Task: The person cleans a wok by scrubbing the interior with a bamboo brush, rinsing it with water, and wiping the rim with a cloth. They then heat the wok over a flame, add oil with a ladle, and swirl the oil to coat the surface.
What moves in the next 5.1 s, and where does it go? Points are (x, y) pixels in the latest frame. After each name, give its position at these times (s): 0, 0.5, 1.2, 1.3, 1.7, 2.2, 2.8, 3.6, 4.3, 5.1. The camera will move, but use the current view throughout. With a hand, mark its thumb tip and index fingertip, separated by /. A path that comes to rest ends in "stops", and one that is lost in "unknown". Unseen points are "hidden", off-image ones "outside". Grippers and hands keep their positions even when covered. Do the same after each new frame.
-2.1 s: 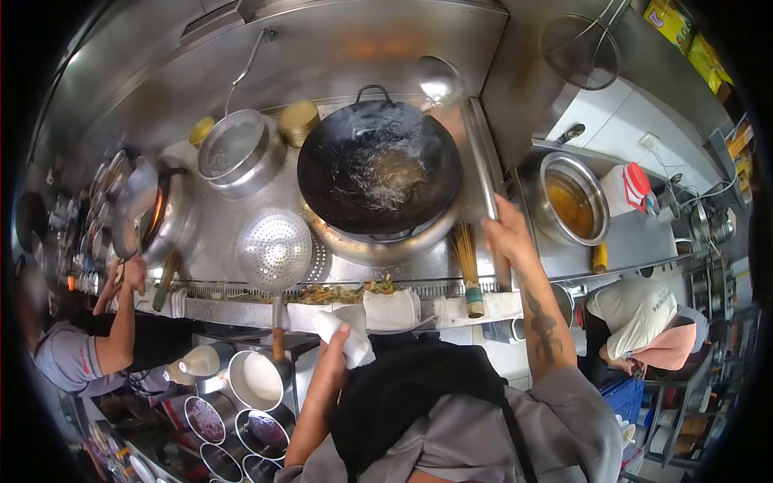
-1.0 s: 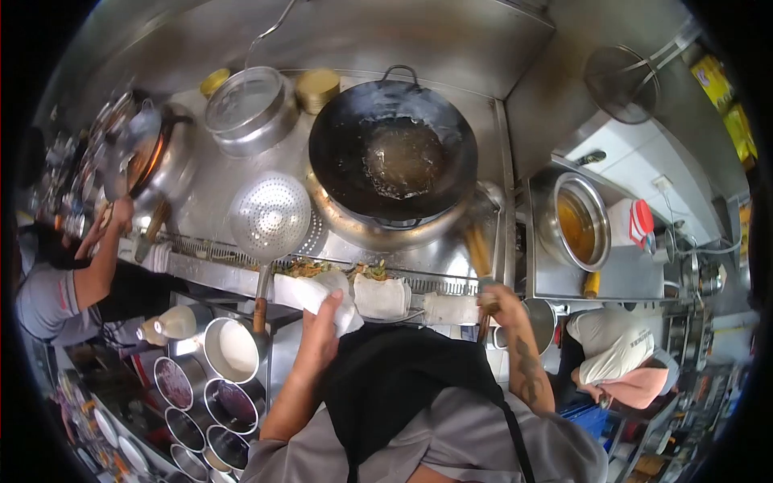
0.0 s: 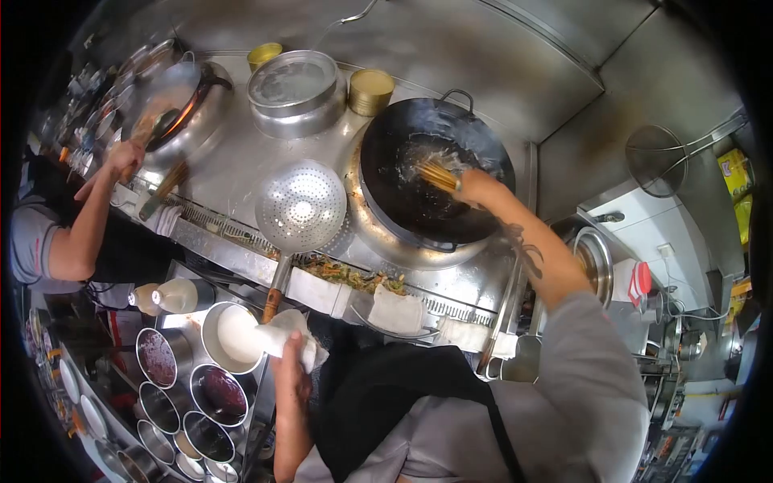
bamboo wok brush: (449, 184) (498, 207) (447, 175) (439, 203) (479, 200) (457, 197) (483, 202) (541, 218) (551, 289) (509, 240)
white cloth: (291, 339) (303, 342) (305, 336) (303, 334) (293, 338) (293, 349) (287, 351) (405, 289) (399, 260) (414, 249)
left hand: (290, 333)/(291, 323) (306, 339)/(298, 325) (310, 337)/(302, 322) (308, 330)/(300, 314) (297, 341)/(292, 324) (291, 346)/(294, 334) (280, 346)/(284, 333) (395, 259)/(414, 268) (416, 256)/(414, 252) (435, 258)/(425, 235)
right hand: (456, 201)/(465, 199) (514, 225)/(516, 211) (454, 196)/(459, 191) (458, 228)/(462, 218) (494, 219)/(497, 209) (471, 212)/(473, 209) (500, 216)/(504, 210) (546, 244)/(549, 239) (541, 324)/(537, 315) (515, 276)/(505, 268)

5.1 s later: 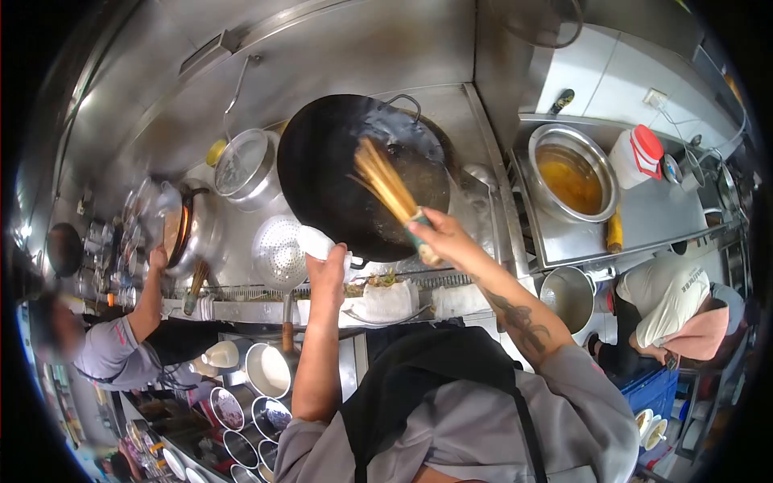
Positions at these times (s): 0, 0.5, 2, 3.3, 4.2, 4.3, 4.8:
black wok: (364, 178) (375, 164) (369, 173) (323, 129) (369, 199) (367, 204) (343, 161)
bamboo wok brush: (394, 197) (362, 158) (476, 239) (474, 254) stops
white cloth: (324, 248) (331, 223) (345, 240) (284, 285) (362, 295) (355, 295) (311, 313)
left hand: (342, 246)/(332, 232) (350, 222)/(331, 206) (351, 228)/(354, 228) (283, 263)/(290, 266) (369, 282)/(371, 282) (362, 282)/(365, 282) (320, 300)/(326, 297)
right hand: (411, 226)/(407, 223) (368, 175)/(369, 176) (475, 268)/(487, 257) (513, 265)/(526, 244) (525, 297)/(538, 279) (522, 299)/(535, 282) (514, 284)/(526, 265)

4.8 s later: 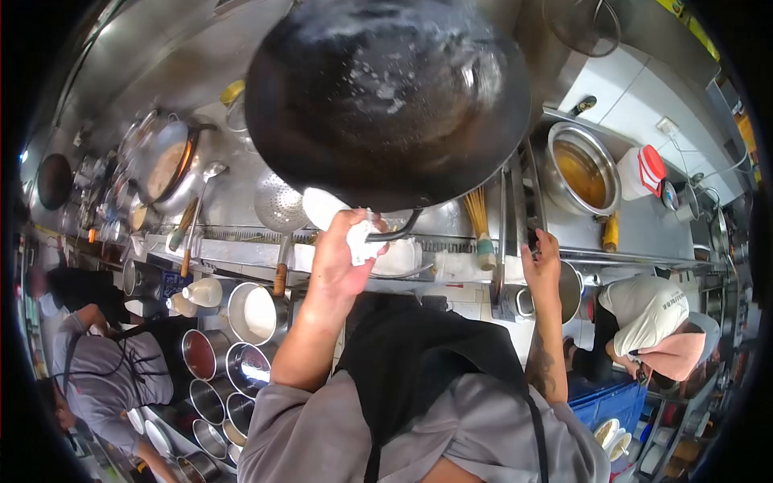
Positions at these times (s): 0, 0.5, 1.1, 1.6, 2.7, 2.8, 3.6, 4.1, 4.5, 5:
black wok: (386, 101) (389, 157) (386, 157) (389, 130) (406, 113) (401, 139) (392, 160) (389, 147) (377, 98) (372, 163)
white cloth: (344, 225) (373, 246) (371, 235) (374, 186) (352, 218) (362, 233) (376, 235) (354, 229) (321, 219) (364, 254)
left hand: (358, 212)/(364, 210) (383, 233)/(385, 234) (380, 221)/(383, 221) (384, 174)/(385, 175) (357, 198)/(361, 203) (370, 217)/(374, 220) (385, 220)/(386, 222) (365, 214)/(364, 215) (335, 202)/(339, 203) (371, 240)/(374, 238)
right hand: (527, 248)/(539, 233) (523, 256)/(535, 242) (506, 279)/(519, 265) (494, 286)/(504, 275) stops

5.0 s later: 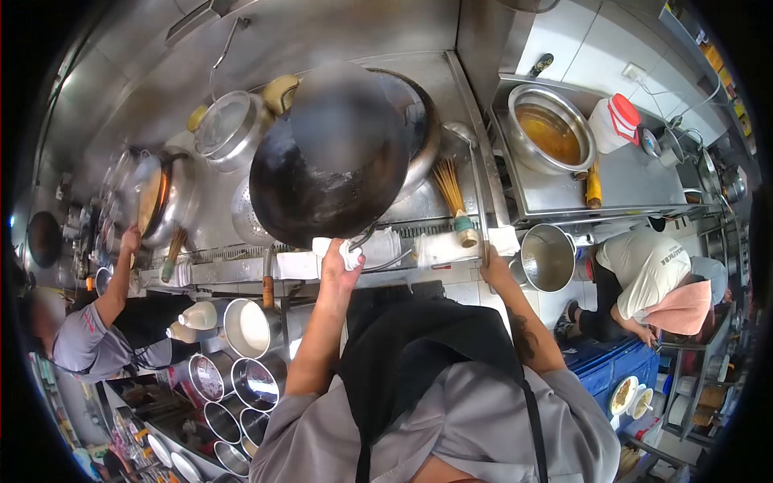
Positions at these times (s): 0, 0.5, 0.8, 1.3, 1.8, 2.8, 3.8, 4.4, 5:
black wok: (330, 162) (322, 162) (301, 108) (335, 162) (327, 168) (343, 157) (350, 119) stops
long steel ladle: (478, 187) (478, 185) (478, 186) (477, 187) (477, 185) (478, 184) (472, 169) (365, 82) (236, 125)
white cloth: (338, 251) (303, 247) (275, 236) (334, 248) (310, 244) (336, 238) (340, 179) (320, 207) (245, 320)
left hand: (342, 236)/(345, 234) (306, 229)/(309, 229) (281, 220)/(283, 221) (339, 232)/(342, 230) (314, 228)/(317, 228) (342, 222)/(344, 223) (346, 169)/(349, 170) (322, 192)/(331, 196) (253, 311)/(237, 307)
right hand: (483, 267)/(489, 248) (484, 262)/(488, 248) (484, 262)/(488, 246) (484, 265)/(490, 248) (484, 264)/(488, 249) (485, 264)/(492, 250) (483, 231)/(486, 233) (399, 157)/(399, 148) (242, 143)/(244, 145)

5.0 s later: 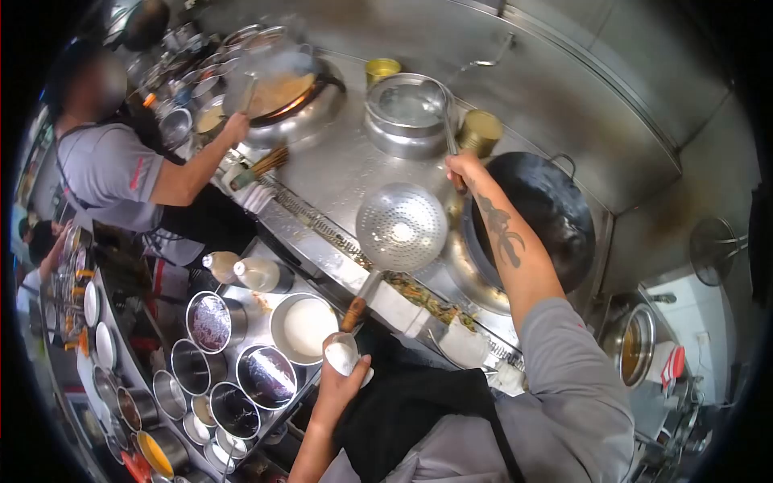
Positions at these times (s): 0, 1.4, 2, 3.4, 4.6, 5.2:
bamboo wok brush: (539, 351) (539, 351) (539, 351) (529, 260) (558, 277) (572, 260)
long steel ladle: (451, 135) (618, 270) (570, 343) (566, 352) stops
white cloth: (347, 359) (464, 358) (474, 357) (422, 348) (432, 360) (447, 351)
left hand: (366, 359)/(344, 337) (479, 368)/(475, 340) (489, 369)/(485, 349) (441, 356)/(426, 327) (424, 343)/(436, 343) (437, 319)/(456, 325)
right hand: (444, 160)/(445, 164) (590, 339)/(596, 325) (539, 385)/(548, 382) (551, 278)/(551, 272) (576, 301)/(576, 288) (579, 281)/(585, 274)

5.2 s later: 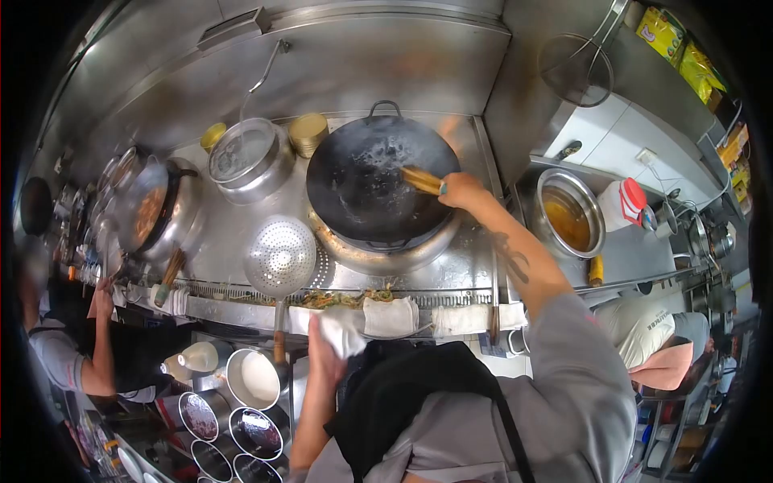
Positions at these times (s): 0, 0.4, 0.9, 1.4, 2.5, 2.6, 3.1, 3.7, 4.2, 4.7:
black wok: (383, 180) (385, 180) (383, 197) (400, 184) (380, 190) (384, 185) (380, 179) stops
bamboo wok brush: (430, 184) (473, 289) (512, 250) (406, 223) (535, 92) (565, 52) (362, 181) (362, 208) (381, 207) (398, 204)
white cloth: (341, 334) (379, 249) (344, 266) (366, 252) (333, 248) (352, 246) (373, 249) (370, 250) (354, 270) (322, 326)
left hand: (310, 314)/(336, 309) (369, 230)/(385, 235) (360, 258)/(357, 253) (381, 253)/(361, 234) (347, 246)/(338, 238) (364, 239)/(358, 234) (378, 241)/(370, 238) (376, 241)/(367, 238) (352, 254)/(357, 254) (325, 322)/(323, 316)
right hand: (441, 198)/(447, 187) (473, 298)/(473, 298) (512, 286)/(512, 280) (420, 246)/(416, 235) (549, 147)/(562, 122) (573, 83)/(587, 53) (380, 205)/(381, 189) (392, 220)/(386, 199) (407, 223)/(399, 204) (418, 219)/(411, 203)

